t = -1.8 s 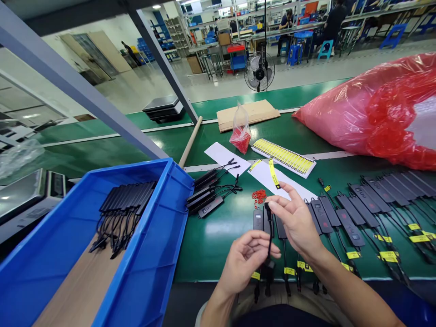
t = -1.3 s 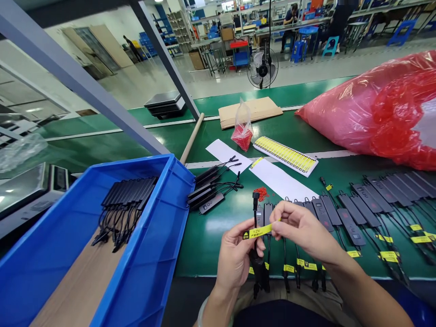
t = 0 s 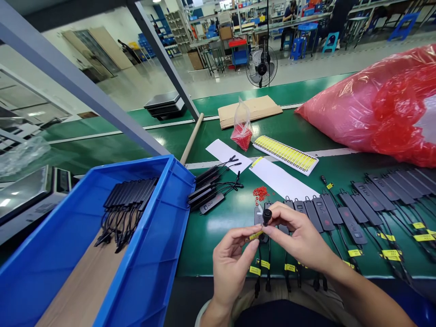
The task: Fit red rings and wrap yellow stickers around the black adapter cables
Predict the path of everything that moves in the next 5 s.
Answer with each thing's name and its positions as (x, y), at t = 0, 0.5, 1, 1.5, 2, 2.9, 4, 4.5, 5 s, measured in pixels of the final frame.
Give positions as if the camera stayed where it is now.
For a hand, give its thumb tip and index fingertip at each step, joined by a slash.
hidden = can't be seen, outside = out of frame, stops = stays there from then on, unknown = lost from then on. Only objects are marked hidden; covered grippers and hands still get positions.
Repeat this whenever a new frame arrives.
black adapter with cable: (264, 242) (265, 241) (266, 241) (264, 243) (263, 246) (264, 247) (254, 226) (247, 217) (247, 216)
yellow sticker: (256, 234) (258, 234) (259, 234) (258, 234) (259, 234) (260, 235) (238, 219) (239, 260) (240, 256)
left hand: (256, 240)/(255, 234) (241, 234)/(243, 239) (243, 236)/(245, 241) (244, 231)/(244, 237) (245, 229)/(246, 236) (247, 230)/(246, 237) (189, 219)/(195, 235) (226, 193)/(226, 197) (253, 184)/(254, 185)
right hand: (264, 226)/(268, 232) (268, 229)/(271, 233) (268, 230)/(271, 235) (268, 232)/(272, 237) (269, 234)/(272, 239) (271, 235)/(270, 237) (252, 213)/(244, 196) (243, 252)/(241, 254) (272, 186)/(272, 188)

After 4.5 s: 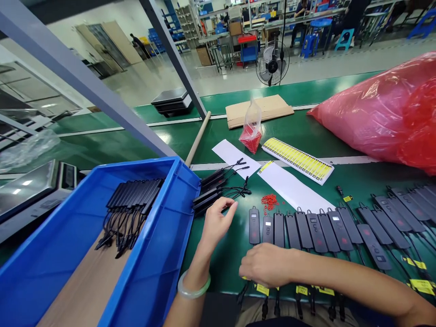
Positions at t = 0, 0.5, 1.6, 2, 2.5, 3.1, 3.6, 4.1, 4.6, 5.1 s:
black adapter with cable: hidden (210, 202) (210, 202) (210, 202) (210, 202) (205, 208) (205, 208) (207, 209) (206, 210) (202, 212)
left hand: (234, 202)/(234, 206) (263, 192)/(264, 193) (259, 189)/(261, 183) (259, 187)/(260, 187) (259, 192)/(259, 192) (242, 193)/(244, 191) (250, 191)/(252, 188) stops
right hand: (251, 270)/(249, 272) (283, 195)/(283, 197) (261, 182)/(260, 184) (262, 186)/(260, 187) (279, 190)/(277, 190) (280, 200)/(279, 203) (259, 186)/(258, 185) (253, 186)/(252, 185) (253, 187)/(251, 187) (262, 188)/(261, 189)

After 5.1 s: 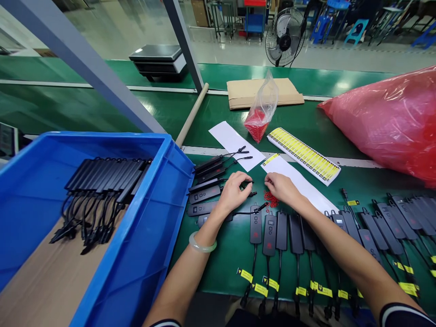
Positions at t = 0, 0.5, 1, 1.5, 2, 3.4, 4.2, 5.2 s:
left hand: (251, 185)/(253, 183) (251, 183)/(253, 183) (251, 184)/(256, 180) (252, 190)/(254, 188) (248, 193)/(253, 193) (252, 199)/(253, 202) (251, 190)/(254, 190) (243, 208)/(249, 207)
right hand: (266, 183)/(264, 184) (263, 183)/(261, 186) (258, 180)/(256, 179) (265, 188)/(263, 188) (266, 194)/(264, 197) (265, 177)/(261, 178) (261, 188)/(257, 184) (261, 184)/(255, 183)

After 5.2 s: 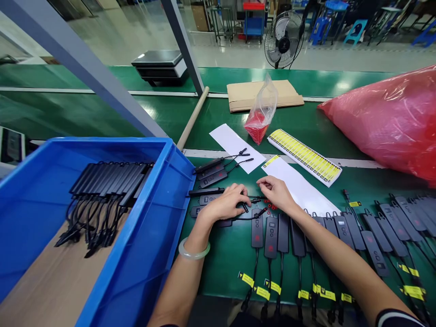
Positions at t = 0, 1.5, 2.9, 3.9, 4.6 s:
left hand: (244, 210)/(250, 209) (251, 191)/(253, 187) (253, 186)/(254, 186) (251, 193)/(249, 196) (256, 160)/(254, 160)
right hand: (262, 186)/(256, 185) (255, 187)/(251, 182) (267, 178)/(265, 179) (268, 176)/(264, 176) (267, 165)/(264, 166)

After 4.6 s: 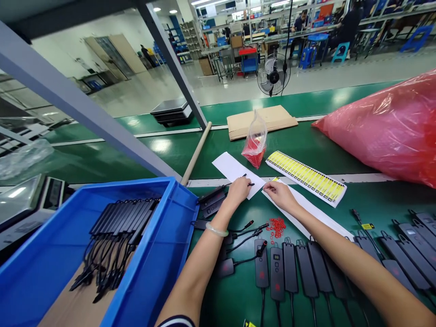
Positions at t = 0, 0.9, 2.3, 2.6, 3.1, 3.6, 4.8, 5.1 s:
black adapter with cable: (213, 208) (210, 216) stops
left hand: (255, 185)/(253, 185) (257, 197)/(259, 190) (251, 187)/(251, 188) (255, 192)/(256, 189) stops
right hand: (265, 189)/(263, 191) (259, 189)/(255, 184) (271, 213)/(267, 216) (264, 188)/(262, 187) (260, 188)/(258, 188) (267, 195)/(265, 195) (260, 189)/(258, 188) (258, 190)/(256, 188)

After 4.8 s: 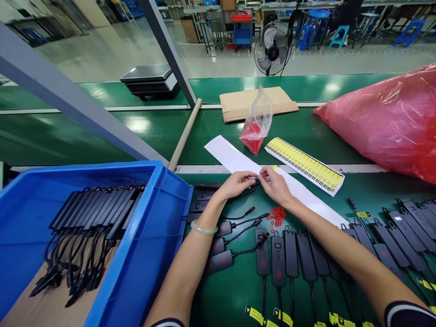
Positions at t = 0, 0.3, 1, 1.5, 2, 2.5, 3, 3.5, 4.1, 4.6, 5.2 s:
black adapter with cable: (219, 261) (219, 261) (219, 261) (219, 261) (219, 261) (219, 261) (219, 261) (219, 261) (215, 266) outside outside
yellow sticker: (275, 168) (275, 168) (275, 168) (278, 174) (376, 212) outside outside outside outside outside outside
white sticker backing sheet: (309, 199) (309, 199) (309, 199) (311, 209) (320, 211) (290, 198) (286, 199) (239, 157) (241, 165) stops
white sticker backing sheet: (230, 156) (230, 156) (230, 156) (230, 156) (230, 156) (230, 156) (230, 156) (243, 173) (243, 179) stops
left hand: (257, 182)/(260, 179) (255, 180)/(258, 179) (271, 188)/(274, 179) (280, 201)/(283, 189) (276, 177)/(271, 173) (215, 132)/(209, 122) (249, 165)/(244, 163) (208, 128)/(201, 124) (222, 281)/(229, 261) outside outside
right hand: (261, 177)/(259, 176) (259, 179)/(257, 177) (279, 166)/(281, 162) (276, 173)/(273, 169) (359, 203)/(356, 203) (432, 269)/(414, 253) (412, 273)/(402, 266) (411, 270)/(397, 260) (365, 282)/(353, 270) (321, 315)/(304, 245) (348, 307)/(326, 243)

